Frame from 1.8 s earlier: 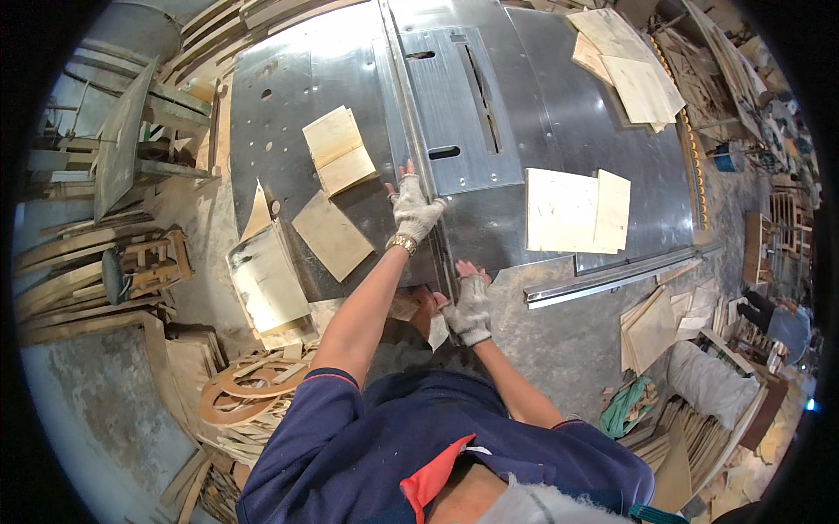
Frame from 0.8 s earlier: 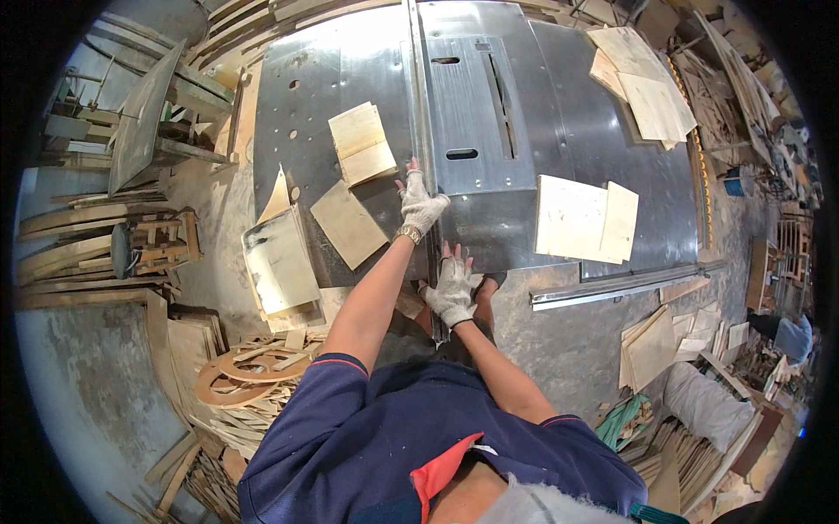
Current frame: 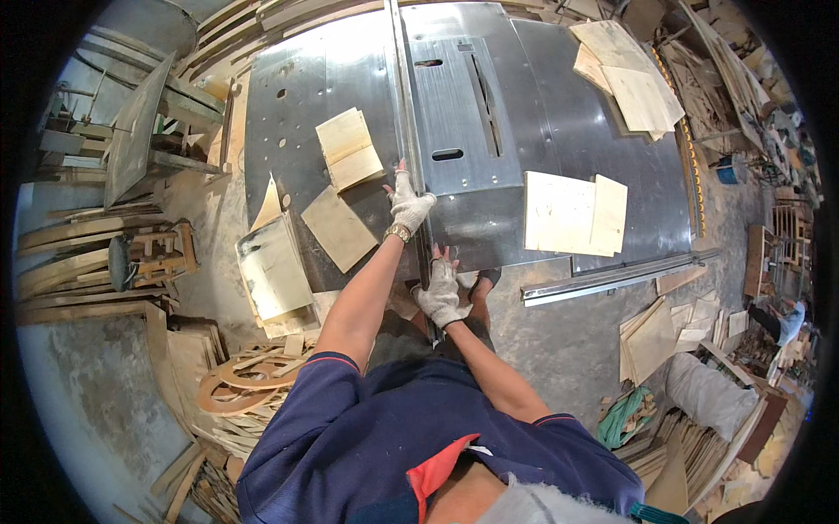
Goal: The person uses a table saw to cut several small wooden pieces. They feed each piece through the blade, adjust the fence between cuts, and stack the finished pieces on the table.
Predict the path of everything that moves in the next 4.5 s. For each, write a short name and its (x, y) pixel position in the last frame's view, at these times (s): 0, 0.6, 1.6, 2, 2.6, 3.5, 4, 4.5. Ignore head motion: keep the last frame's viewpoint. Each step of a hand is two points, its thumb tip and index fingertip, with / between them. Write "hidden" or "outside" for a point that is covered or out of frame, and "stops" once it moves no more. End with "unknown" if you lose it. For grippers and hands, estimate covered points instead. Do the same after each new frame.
long metal saw fence: (409, 136) (440, 130) (438, 133) (438, 134) (438, 136) (435, 144) (435, 135) (436, 134)
left hand: (430, 195)/(400, 158) (460, 185)/(425, 145) (440, 181)/(425, 150) stops
right hand: (417, 286)/(438, 245) (446, 280)/(469, 236) stops

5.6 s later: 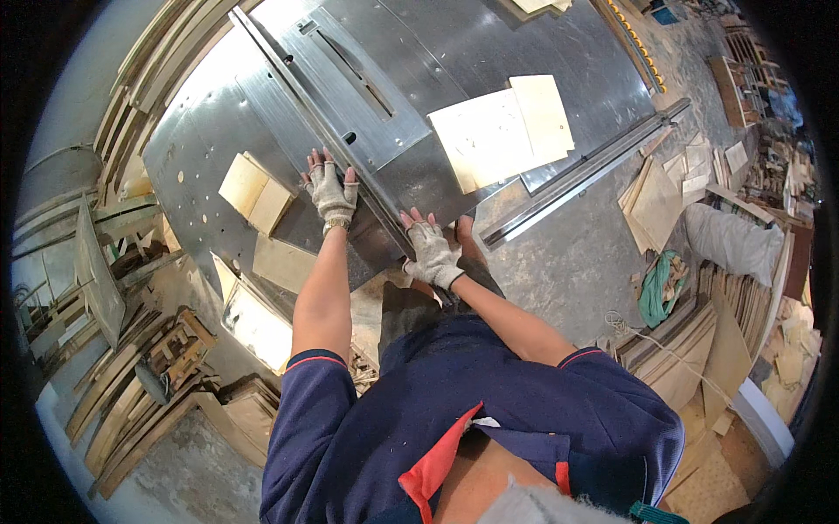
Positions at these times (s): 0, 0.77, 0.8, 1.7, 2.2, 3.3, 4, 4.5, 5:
long metal saw fence: (328, 135) (326, 133) (325, 129) (326, 131) (327, 131) (348, 161) stops

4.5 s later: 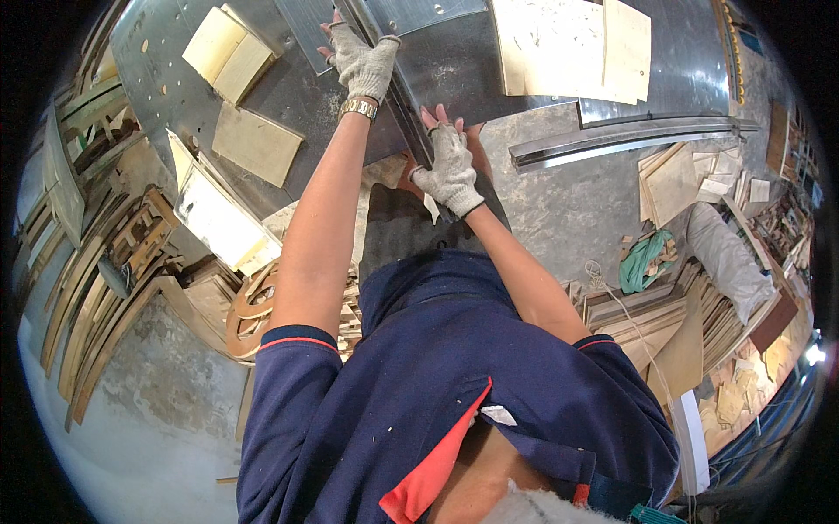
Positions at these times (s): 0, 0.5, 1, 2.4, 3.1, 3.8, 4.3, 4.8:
long metal saw fence: (363, 21) (363, 21) outside outside outside (354, 4) stops
left hand: (398, 34)/(334, 13) (393, 35)/(333, 11) (398, 45)/(339, 17) (394, 40)/(336, 19) (388, 36)/(335, 13) (429, 54)/(403, 17) (488, 78)/(465, 54) (468, 35)/(451, 25)
right hand: (416, 167)/(426, 111) (416, 166)/(424, 110) (421, 165)/(426, 114) (460, 165)/(463, 157) (431, 140)/(419, 146) (592, 65)/(635, 54) (591, 68)/(622, 39) (594, 76)/(610, 66)

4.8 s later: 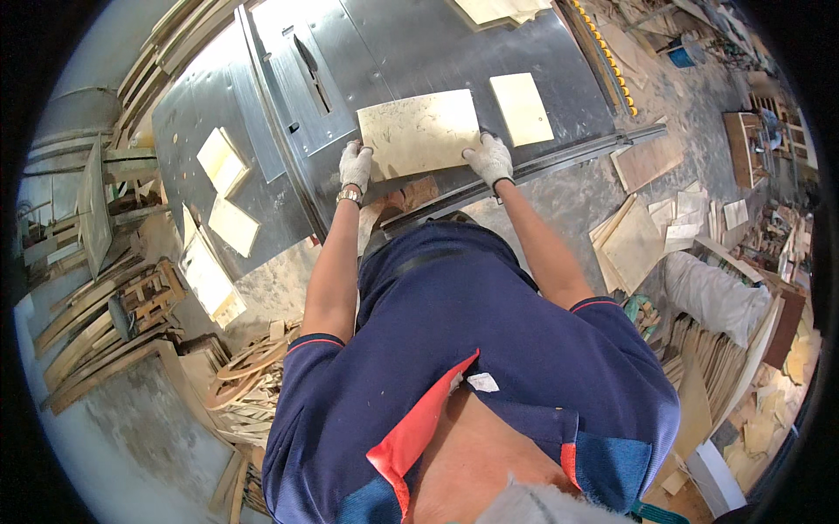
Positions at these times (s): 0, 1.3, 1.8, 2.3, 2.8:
large scuffed plywood board: (418, 134) (396, 148) (367, 142) stops
left hand: (366, 148)/(359, 142) (347, 183)/(355, 185) (327, 220)/(315, 217) (352, 231)/(339, 219) (340, 201)/(324, 179)
right hand: (465, 153)/(484, 140) (457, 131)/(454, 133) (424, 175)/(418, 126) (410, 173)/(404, 144) (418, 168)/(408, 138)

